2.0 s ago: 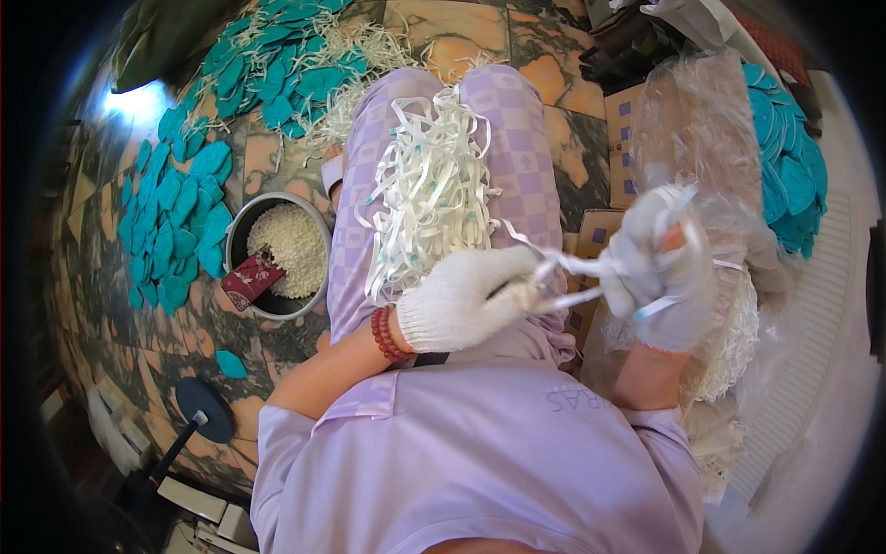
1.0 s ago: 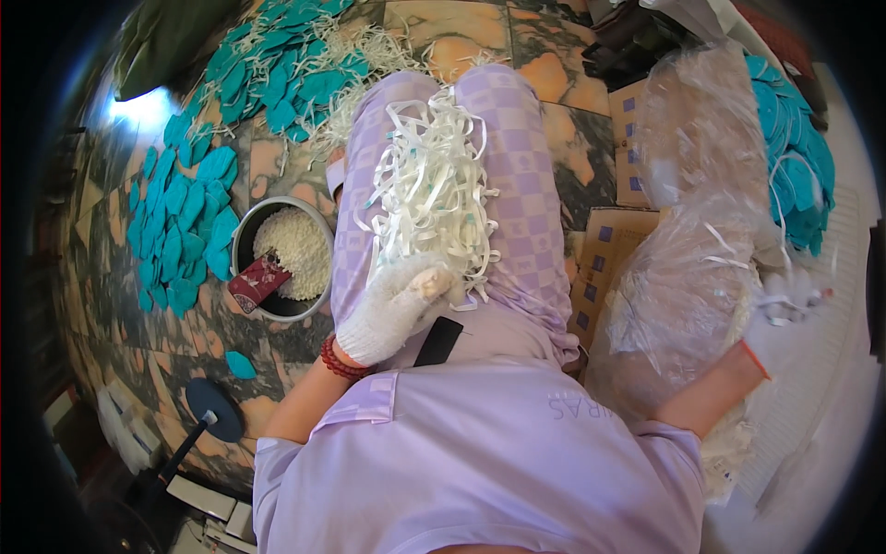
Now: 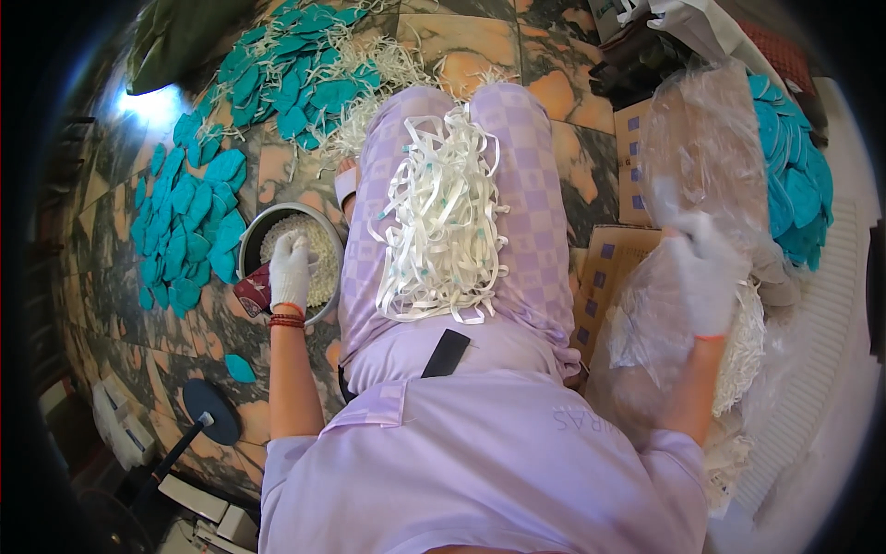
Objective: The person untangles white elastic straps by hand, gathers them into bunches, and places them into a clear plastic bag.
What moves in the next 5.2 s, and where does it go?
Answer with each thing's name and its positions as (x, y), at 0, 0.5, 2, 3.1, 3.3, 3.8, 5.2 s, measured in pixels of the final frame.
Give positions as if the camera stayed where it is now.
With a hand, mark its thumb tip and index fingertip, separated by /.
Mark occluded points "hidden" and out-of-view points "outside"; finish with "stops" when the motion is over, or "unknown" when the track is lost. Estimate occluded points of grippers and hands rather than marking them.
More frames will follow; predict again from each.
bunch of white elastic straps: hidden (496, 169) (553, 272) (833, 400) hidden hidden hidden
left hand: (303, 238)/(304, 232) (319, 240)/(310, 225) (499, 298)/(497, 292) (450, 281)/(441, 294) (440, 274)/(433, 288) (442, 266)/(448, 284) (418, 236)/(411, 200)
right hand: (679, 237)/(681, 226) (503, 198)/(500, 174) (604, 220)/(601, 252) (850, 398)/(843, 397) (783, 347)/(779, 351) (728, 258)/(731, 250) (492, 162)/(493, 150)

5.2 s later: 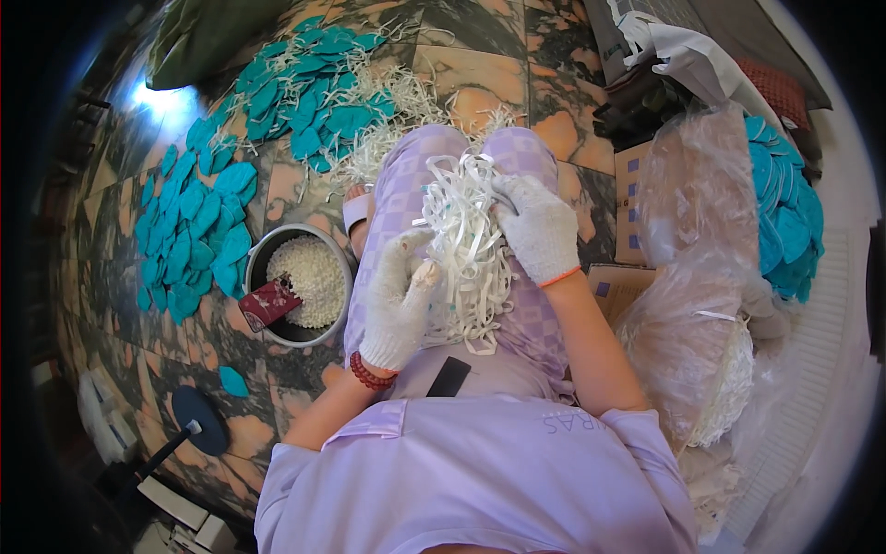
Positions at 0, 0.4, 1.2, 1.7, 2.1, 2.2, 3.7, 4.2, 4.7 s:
bunch of white elastic straps: (500, 201) (511, 263) (598, 326) (594, 333) (559, 321) (563, 335) (535, 277) (561, 281) (565, 314)
left hand: (432, 270)/(425, 235) (497, 302)/(495, 237) (497, 371)/(490, 373) (423, 380)/(414, 389) (459, 325)/(470, 350) (460, 319)/(477, 348) (531, 320)/(520, 255) (489, 329)/(484, 348) (505, 333)/(497, 346)
right hand: (502, 203)/(504, 192) (534, 288)/(525, 276) (713, 248)/(702, 273) (765, 243)/(758, 266) (695, 215)/(675, 259) (744, 226)/(724, 283) (547, 286)/(539, 269) (604, 245)/(592, 239) (559, 305)/(543, 245)

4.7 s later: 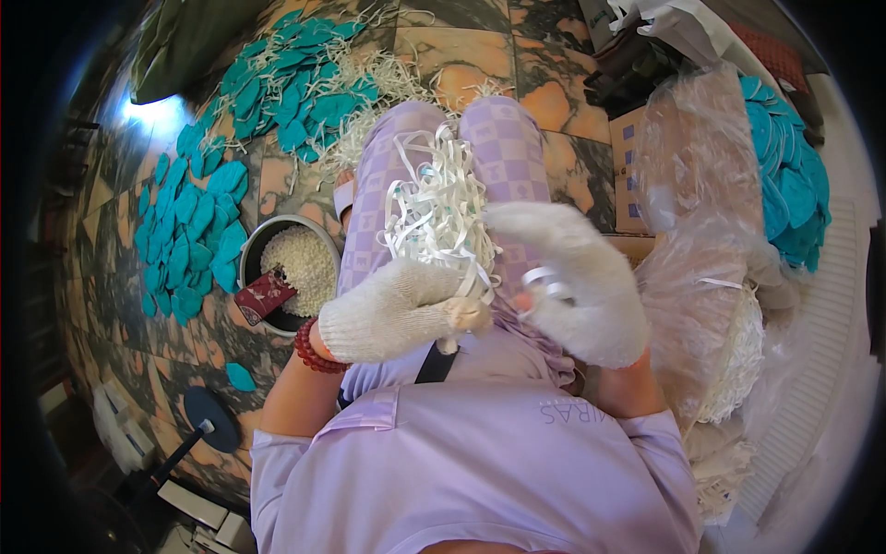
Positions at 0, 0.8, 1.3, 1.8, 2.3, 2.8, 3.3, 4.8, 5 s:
bunch of white elastic straps: (545, 284) (572, 267) (563, 228) (528, 311) (648, 293) (674, 188) (527, 246) hidden hidden
left hand: (481, 307)/(478, 321) (486, 327)/(480, 343) (466, 305)/(469, 330) (471, 286)/(484, 310) (484, 285)/(494, 318) (468, 285)/(498, 303) (499, 249)/(508, 211) (348, 241)/(352, 269) (289, 210)/(301, 219)
right hand: (540, 275)/(514, 209) (642, 178)/(638, 223) (638, 145)/(634, 184) (614, 217)/(570, 252) (819, 291)/(807, 192) (739, 171)/(700, 147) (544, 262)/(524, 236) (793, 355)/(797, 349) (798, 338)/(808, 337)

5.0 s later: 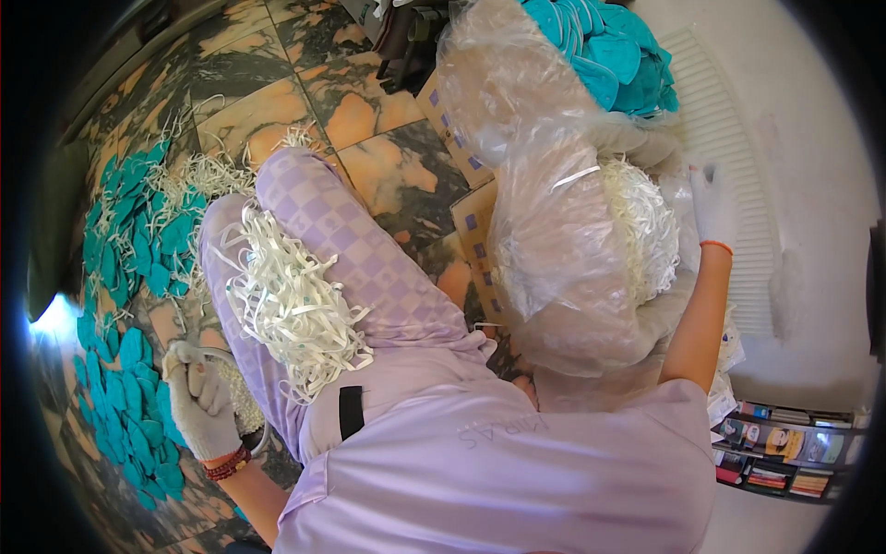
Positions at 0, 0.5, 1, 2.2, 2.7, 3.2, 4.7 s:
bunch of white elastic straps: hidden hidden (265, 225) (270, 263) (314, 264) (455, 169) (350, 325)
left hand: (172, 360)/(184, 362) (212, 392)/(207, 388) (232, 388)/(218, 380) (249, 301)/(193, 251) (315, 314)/(336, 320) (321, 390)/(338, 381) (339, 335)/(342, 343)
right hand: (691, 173)/(701, 167) (366, 168)/(360, 161) (266, 228)/(281, 216) (264, 258)/(254, 261) (308, 238)/(299, 256) (432, 131)/(424, 124) (362, 340)/(315, 310)

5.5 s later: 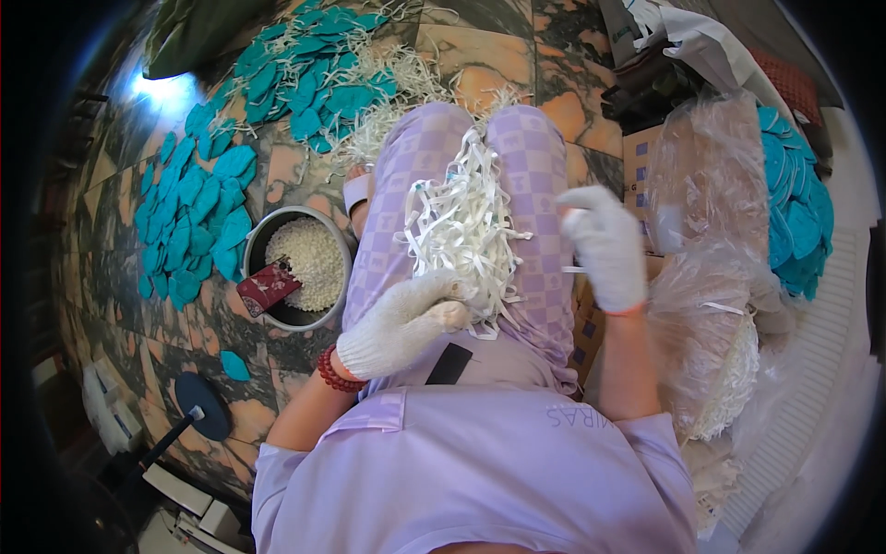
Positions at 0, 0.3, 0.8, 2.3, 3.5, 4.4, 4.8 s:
bunch of white elastic straps: (572, 269) (564, 275) (548, 289) (576, 275) (543, 254) (654, 221) (683, 209)
left hand: (463, 305)/(469, 316) (465, 301)/(472, 306) (528, 303)/(533, 250) (515, 336)/(503, 349) (501, 297)/(508, 300) (481, 344)/(472, 371) (460, 353)/(453, 375)
right hand: (578, 205)/(576, 197) (494, 200)/(500, 193) (541, 275)/(531, 265) (620, 214)/(623, 253) (559, 214)/(542, 242) (708, 176)/(694, 167) (727, 181)/(721, 181)

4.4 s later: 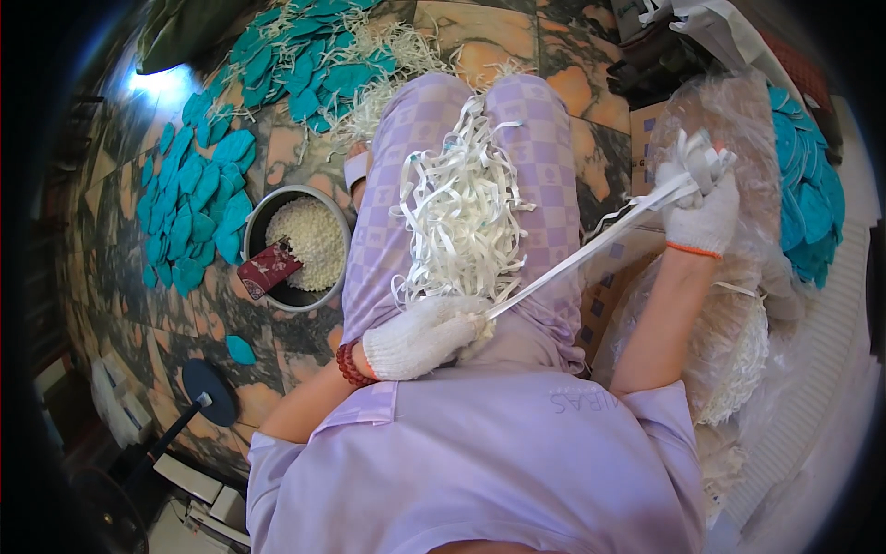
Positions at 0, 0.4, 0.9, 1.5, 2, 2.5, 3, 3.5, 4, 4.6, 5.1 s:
bunch of white elastic straps: (664, 194) (695, 184) (694, 170) (534, 220) (577, 281) (777, 283) (542, 158) (549, 191) (553, 248) (547, 234) (628, 225)
left hand: (484, 321)/(474, 349) (462, 330)/(455, 354) (432, 334)/(418, 359) (446, 284)/(460, 303) (448, 269)/(461, 292) (397, 275)/(405, 298) (311, 245)/(302, 233) (364, 200)/(361, 179) (521, 262)/(518, 253) (513, 236)/(512, 247) (499, 293)/(492, 302)
right hand: (721, 152)/(706, 142) (740, 159)/(733, 159) (740, 151)/(732, 146) (579, 132)/(565, 188) (726, 128)/(696, 132) (852, 315)/(853, 280) (530, 154)/(532, 150) (536, 181)/(529, 177) (541, 239)/(534, 226) (548, 234)/(532, 215) (704, 195)/(676, 183)

